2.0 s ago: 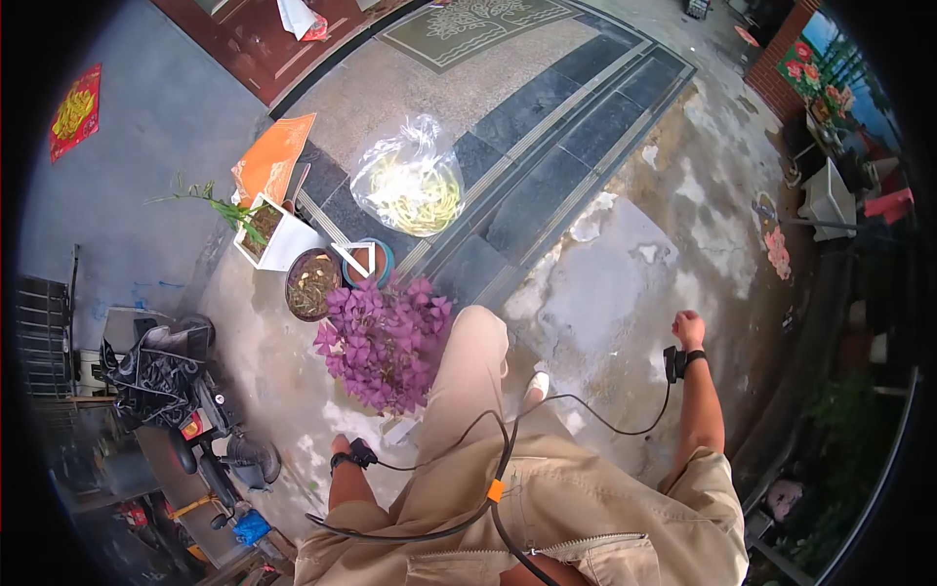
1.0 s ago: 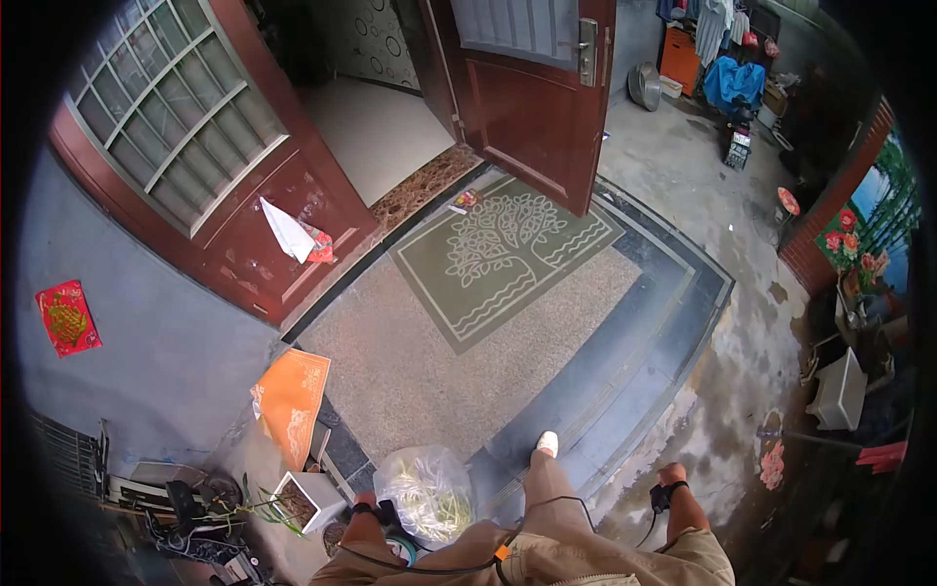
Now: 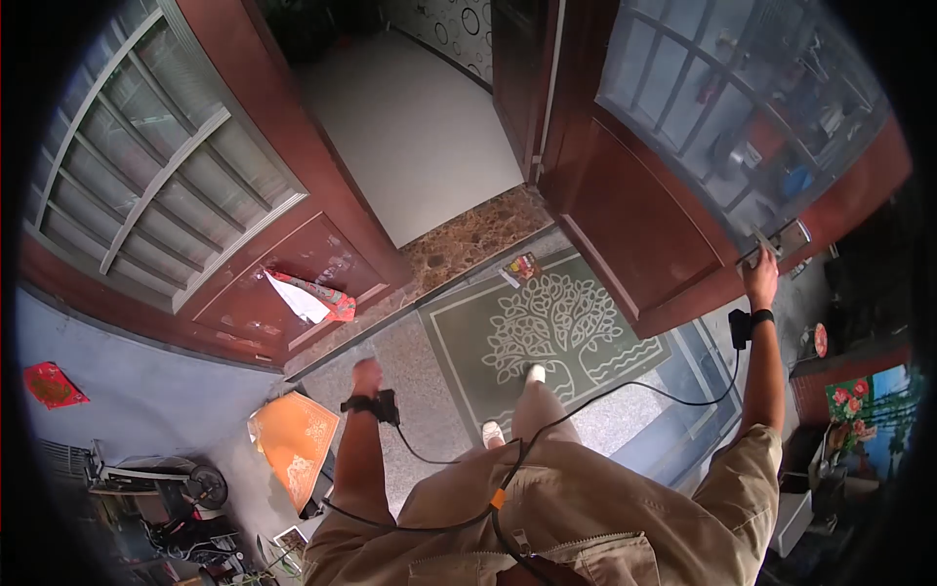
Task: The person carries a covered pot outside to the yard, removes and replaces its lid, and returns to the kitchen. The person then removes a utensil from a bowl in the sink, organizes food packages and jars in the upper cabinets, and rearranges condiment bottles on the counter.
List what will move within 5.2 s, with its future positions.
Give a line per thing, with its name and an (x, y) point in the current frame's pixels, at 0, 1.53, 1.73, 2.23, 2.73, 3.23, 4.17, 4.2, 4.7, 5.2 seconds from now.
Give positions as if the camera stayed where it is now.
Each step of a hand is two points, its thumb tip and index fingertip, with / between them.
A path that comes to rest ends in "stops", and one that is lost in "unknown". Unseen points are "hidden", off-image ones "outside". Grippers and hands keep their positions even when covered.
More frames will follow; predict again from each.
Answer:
left hand: (375, 356)/(378, 360) (342, 91)/(345, 94) (353, 152)/(355, 161) (385, 96)/(385, 105) (387, 88)/(387, 97) (373, 85)/(374, 94) (282, 112)/(284, 119) (280, 113)/(283, 120) (211, 113)/(213, 114) (191, 110)/(192, 110)
right hand: (749, 258)/(762, 240) (452, 55)/(454, 56) (433, 49)/(434, 52) (427, 43)/(429, 46) (463, 36)/(465, 38) (465, 50)/(467, 52) (360, 35)/(364, 36) (362, 36)/(366, 37) (293, 45)/(295, 47) (301, 51)/(303, 51)

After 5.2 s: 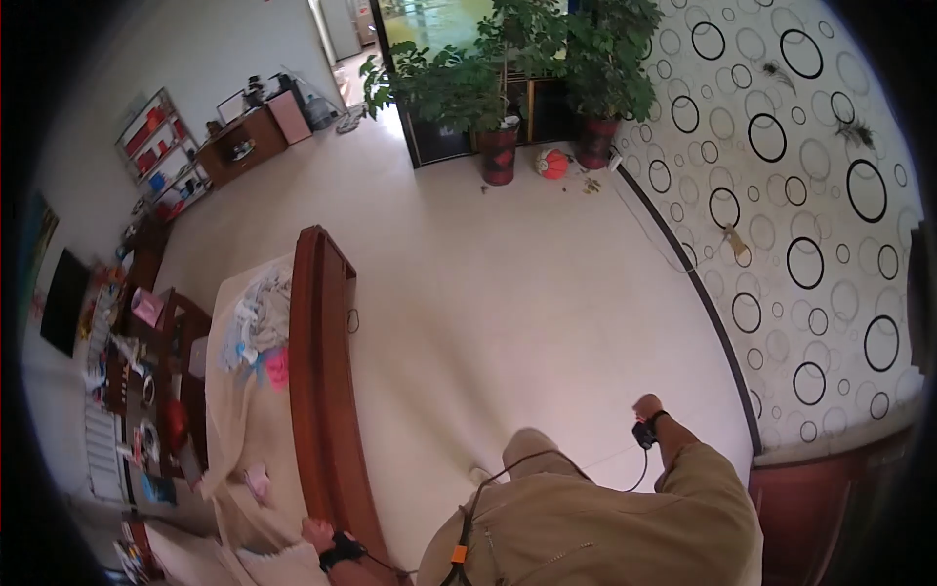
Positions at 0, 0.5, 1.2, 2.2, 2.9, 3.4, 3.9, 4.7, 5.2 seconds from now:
left hand: (312, 514)/(315, 517) (307, 289)/(308, 292) (271, 182)/(273, 186) (270, 145)/(272, 146) (325, 59)/(325, 61) (339, 43)/(340, 44) (341, 43)/(342, 44) (339, 35)/(339, 36) (337, 29)/(337, 31)
right hand: (638, 412)/(639, 410) (567, 318)/(571, 321) (374, 120)/(375, 124) (361, 96)/(361, 94) (375, 58)/(375, 58) (398, 60)/(397, 60) (399, 50)/(400, 51) (391, 38)/(392, 39) (376, 28)/(376, 29)

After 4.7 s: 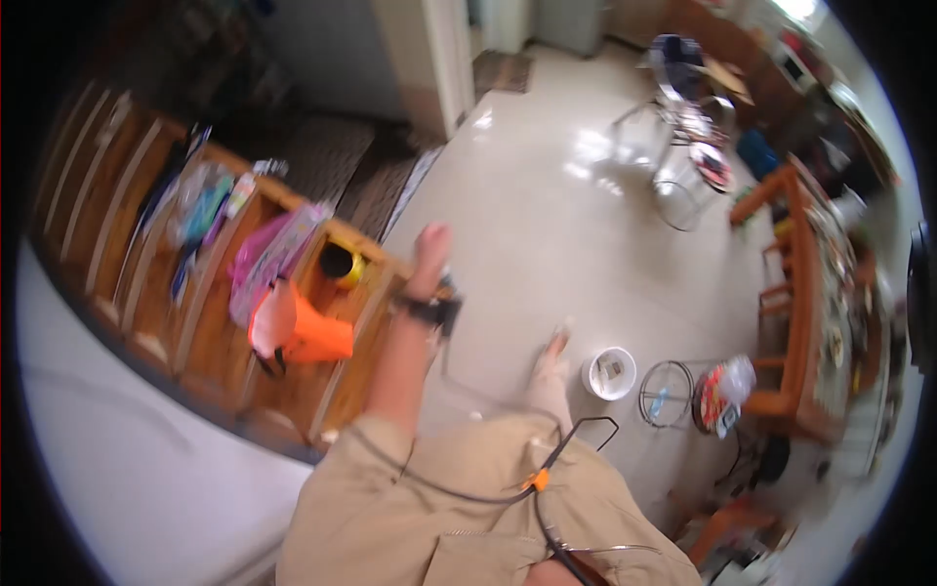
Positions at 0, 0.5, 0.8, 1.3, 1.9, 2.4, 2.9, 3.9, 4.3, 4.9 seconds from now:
left hand: (446, 228)/(447, 231) (507, 76)/(505, 80) (479, 54)/(479, 57) outside outside outside outside outside outside/(277, 1) (263, 6)/(262, 8)
right hand: (621, 497)/(623, 499) (683, 189)/(681, 193) (637, 112)/(638, 114) (637, 95)/(640, 98) outside outside outside outside outside outside/(282, 2)

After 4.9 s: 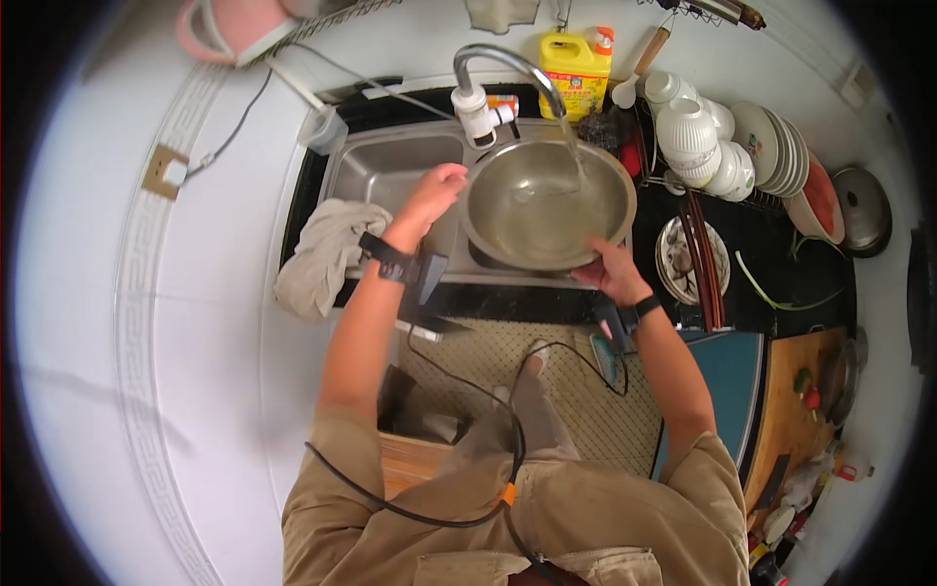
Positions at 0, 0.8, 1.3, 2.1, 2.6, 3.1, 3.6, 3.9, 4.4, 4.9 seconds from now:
large steel basin: (549, 202) (549, 209) (539, 221) (562, 280) (565, 278) (565, 285) (567, 301) (566, 308) stops
slim metal utensil: hidden hidden hidden hidden hidden (546, 270) (519, 280) (542, 287) (577, 275) (569, 269)
left hand: (463, 176)/(463, 166) (496, 129)/(501, 130) (479, 198)/(475, 192) (478, 247)/(478, 234) (550, 261)/(568, 233) (525, 267)/(526, 269) (506, 289)/(514, 285) (520, 298)/(524, 293) (553, 300)/(553, 287) (544, 285)/(540, 282)
right hand: (589, 236)/(589, 232) (595, 241)/(597, 234) (604, 245)/(613, 232) (617, 347)/(618, 333) (614, 348)/(616, 330) (617, 360)/(620, 339) (646, 347)/(644, 326) (652, 342)/(649, 322) (659, 350)/(656, 337) (636, 367)/(636, 353)

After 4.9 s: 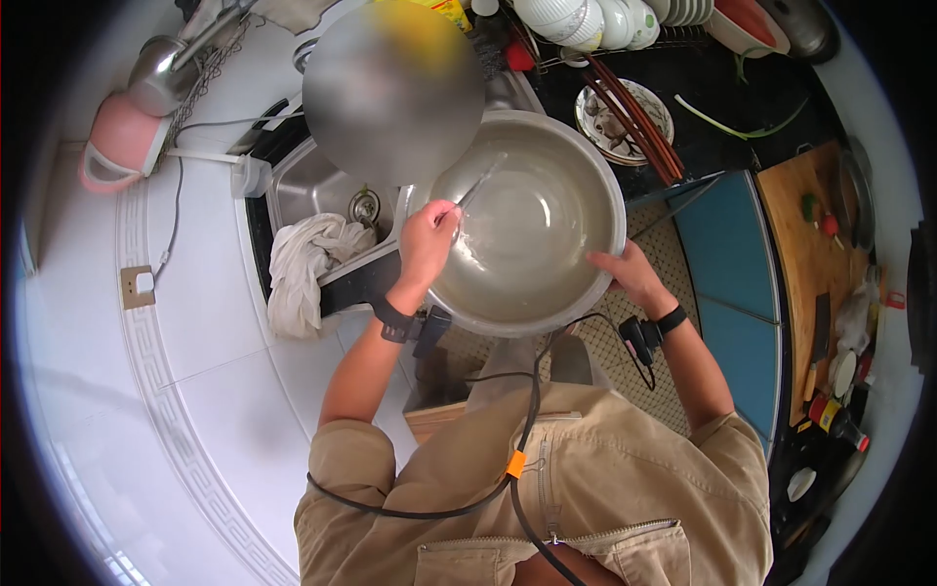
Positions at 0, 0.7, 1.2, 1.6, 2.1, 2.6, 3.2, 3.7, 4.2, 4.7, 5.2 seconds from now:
large steel basin: (511, 224) (454, 239) (388, 230) (384, 219) (396, 213) stops
slim metal utensil: (477, 185) (356, 192) (310, 197) (305, 194) (357, 171) hidden hidden hidden hidden hidden hidden
left hand: (458, 211)/(457, 210) (350, 208)/(357, 208) (309, 216)/(316, 217) (303, 206)/(310, 208) (352, 195)/(359, 182) (555, 174)/(556, 174) (615, 185)/(612, 182) (724, 236)/(713, 247) (827, 319)/(816, 309) (847, 343)/(842, 333) unknown
right hand: (593, 250)/(593, 237) (530, 262)/(527, 253) (452, 237)/(451, 235) (442, 225)/(444, 225) (460, 228)/(475, 219) (670, 301)/(665, 288) (721, 384)/(720, 373) (757, 396)/(757, 386) (831, 437)/(843, 448) (843, 433)/(849, 438) unknown

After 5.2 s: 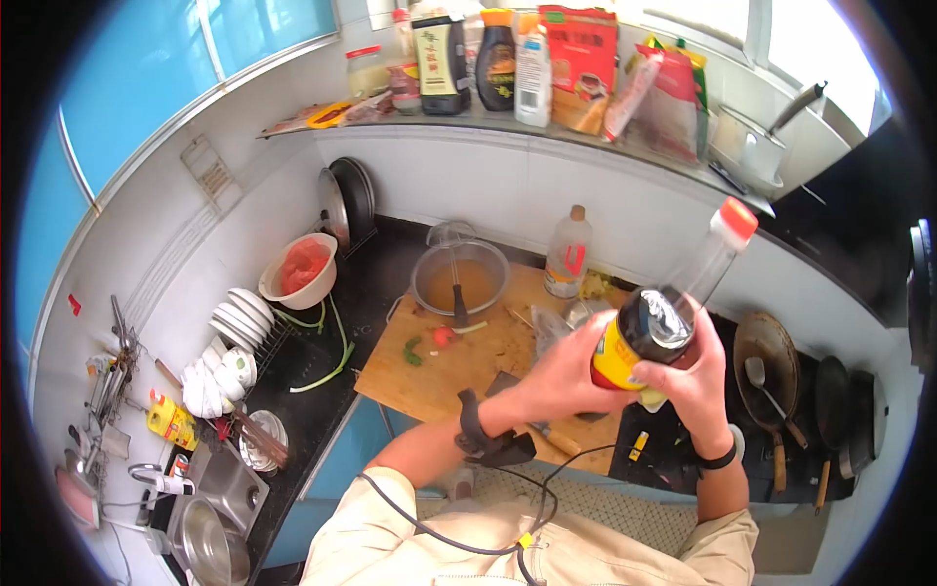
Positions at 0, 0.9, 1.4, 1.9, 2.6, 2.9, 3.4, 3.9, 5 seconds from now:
dark soy sauce bottle with yellow label and red cap: (654, 322) (494, 45) (491, 69) stops
white plastic colander with red bag: (300, 271) (300, 271) (300, 271) (300, 268) (268, 207) (232, 153) (273, 120) (276, 119) (280, 105)
left hand: (631, 391)/(628, 311) (513, 62)/(473, 51) (481, 100)/(421, 79) (312, 281)/(314, 287) (247, 236)/(258, 234) (205, 179)/(220, 174) (231, 109)/(248, 113) (254, 105)/(261, 106) (257, 109)/(257, 112)
right hand: (635, 367)/(668, 291) (621, 385)/(624, 364) (613, 390)/(613, 371) (478, 356)/(478, 351) (418, 332)/(419, 329) (433, 340)/(430, 335) (439, 350)/(438, 345) (454, 352)/(457, 350) (457, 331)/(460, 328)

